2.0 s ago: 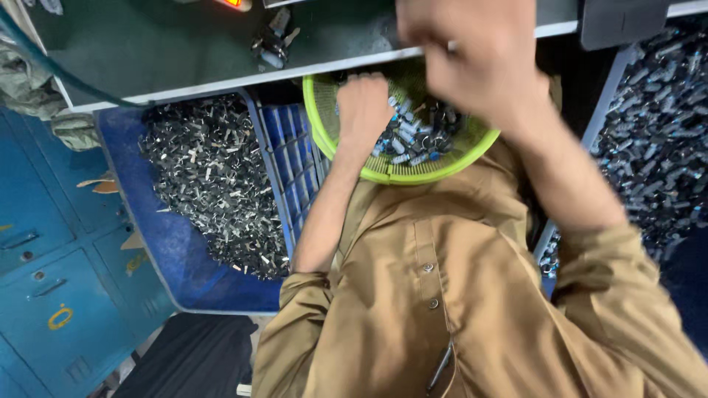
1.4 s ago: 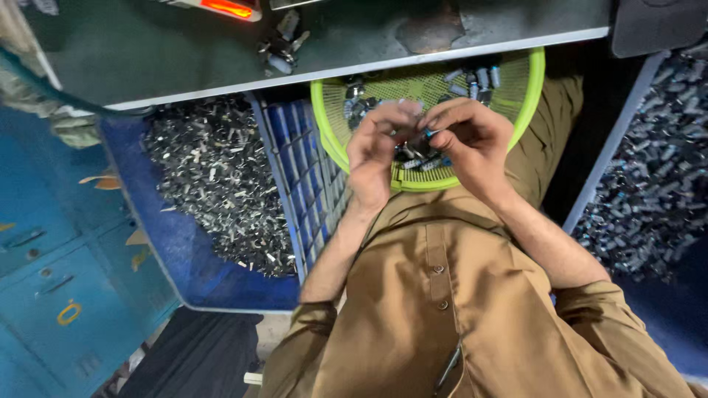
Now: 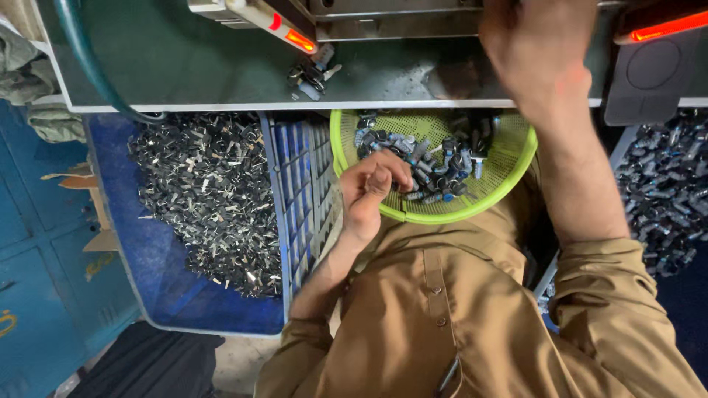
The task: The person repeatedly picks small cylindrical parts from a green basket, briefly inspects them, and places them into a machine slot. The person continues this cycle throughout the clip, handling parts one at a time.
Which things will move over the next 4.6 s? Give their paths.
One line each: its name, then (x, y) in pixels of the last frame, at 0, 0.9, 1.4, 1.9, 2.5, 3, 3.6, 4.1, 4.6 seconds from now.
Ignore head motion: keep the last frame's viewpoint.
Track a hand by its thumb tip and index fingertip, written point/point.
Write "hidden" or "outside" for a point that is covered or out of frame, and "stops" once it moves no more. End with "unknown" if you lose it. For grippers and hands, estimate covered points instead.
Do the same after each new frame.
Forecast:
black-headed key: hidden hidden hidden hidden hidden (427, 173) (429, 189) (401, 197) (404, 192)
left hand: (381, 175)/(401, 183) (389, 181)/(387, 174) (401, 173)/(397, 171) (457, 130)/(484, 93) (432, 173)/(442, 160) (437, 173)/(433, 162) (414, 200)/(422, 181) (381, 179)/(396, 192) (395, 188)/(390, 189)
right hand: (513, 10)/(500, 11) (436, 147)/(451, 138) unknown

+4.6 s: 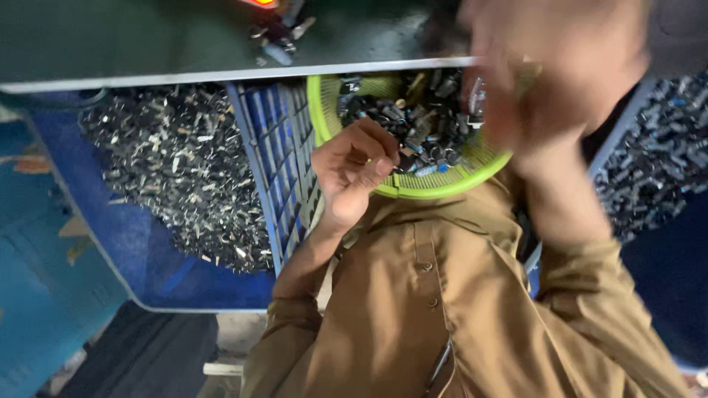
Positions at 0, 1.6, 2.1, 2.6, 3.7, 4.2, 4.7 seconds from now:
grey lock cylinder with blue end: hidden hidden hidden (434, 91) outside hidden hidden
black-headed key: hidden hidden hidden hidden (351, 172) (381, 158) (382, 152)
left hand: (385, 165)/(380, 164) (292, 151)/(310, 152) (395, 105)/(399, 86) (297, 211)/(334, 170) (372, 153)/(362, 151) (367, 144)/(380, 146) (402, 142)/(409, 151)

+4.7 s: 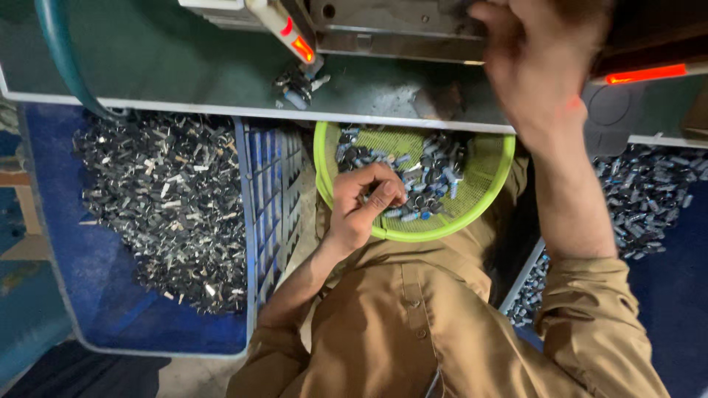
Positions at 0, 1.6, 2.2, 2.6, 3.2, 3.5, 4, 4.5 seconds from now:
grey lock cylinder with blue end: hidden hidden hidden (403, 181) (413, 192) (435, 179) hidden hidden
left hand: (389, 188)/(394, 197) (340, 185)/(347, 186) (357, 182)/(354, 181) (395, 191)/(391, 176) (401, 194)/(395, 187) (321, 244)/(332, 238) (375, 188)/(369, 180) (372, 163)/(370, 159)

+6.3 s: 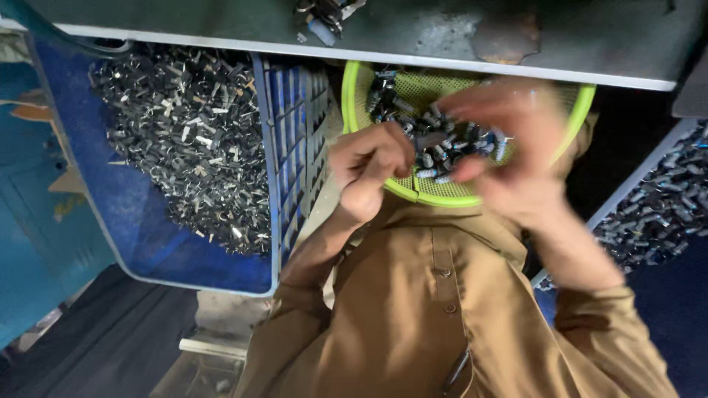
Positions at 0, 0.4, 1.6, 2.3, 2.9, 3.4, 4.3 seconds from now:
grey lock cylinder with blue end: (429, 140) (457, 152) hidden hidden hidden hidden hidden
grey lock cylinder with blue end: hidden hidden hidden (434, 125) (431, 137) (488, 126) outside
black-headed key: hidden hidden hidden (412, 118) (403, 135) (423, 123) (420, 170)
left hand: (397, 156)/(401, 166) (426, 161)/(435, 147) (466, 116)/(462, 102) (415, 132)/(414, 108) (409, 141)/(409, 131) (425, 130)/(432, 120) (415, 152)/(423, 157)
right hand: (479, 124)/(492, 100) (463, 158)/(477, 140) unknown

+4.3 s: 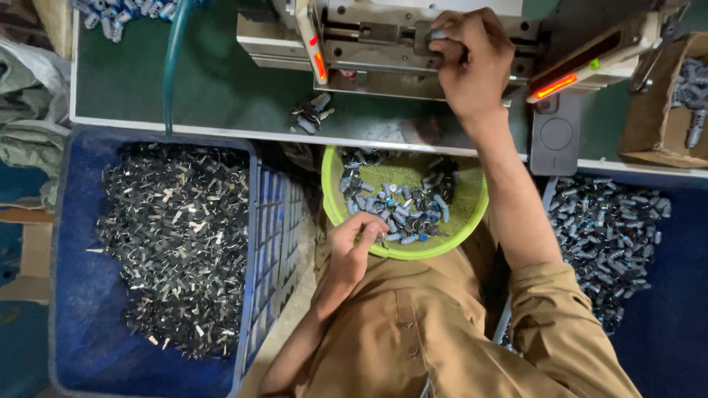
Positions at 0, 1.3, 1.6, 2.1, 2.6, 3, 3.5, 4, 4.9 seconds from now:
grey lock cylinder with blue end: hidden (397, 213) (415, 188) hidden hidden hidden hidden hidden hidden
grey lock cylinder with blue end: hidden hidden hidden hidden hidden hidden (422, 205) (433, 211) (461, 121)
left hand: (377, 222)/(384, 228) (381, 218)/(382, 211) (344, 229)/(337, 219) (368, 210)/(368, 205) (400, 206)/(403, 202) (402, 215)/(413, 201) (423, 205)/(413, 196) (416, 215)/(425, 206) (398, 220)/(395, 230)
right hand: (450, 37)/(448, 33) (396, 218)/(409, 208) (411, 192)/(428, 185) unknown

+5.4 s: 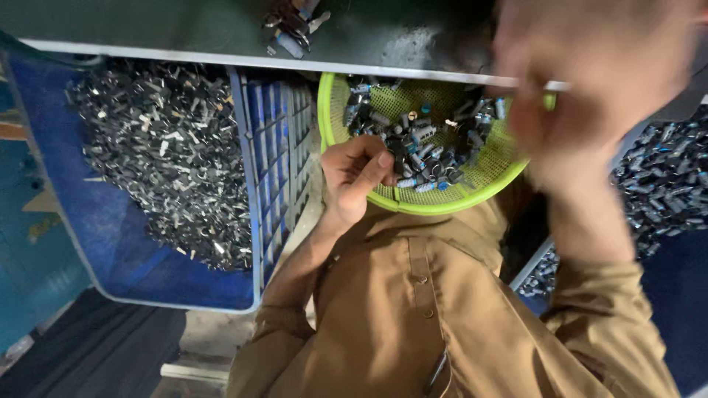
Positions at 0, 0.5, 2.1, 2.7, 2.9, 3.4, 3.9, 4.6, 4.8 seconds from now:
grey lock cylinder with blue end: hidden hidden hidden (457, 166) (463, 162) (508, 24) hidden hidden hidden
black-headed key: hidden hidden hidden (429, 165) (439, 163) (402, 178) (403, 159) hidden hidden
left hand: (387, 157)/(388, 167) (427, 155)/(420, 145) (445, 146)/(455, 141) (436, 175)/(437, 158) (445, 172)/(446, 158) (397, 170)/(406, 174) (368, 166)/(377, 175) (325, 211)/(342, 193) (380, 181)/(386, 165)
right hand: (516, 60)/(536, 28) (446, 157)/(451, 147) unknown

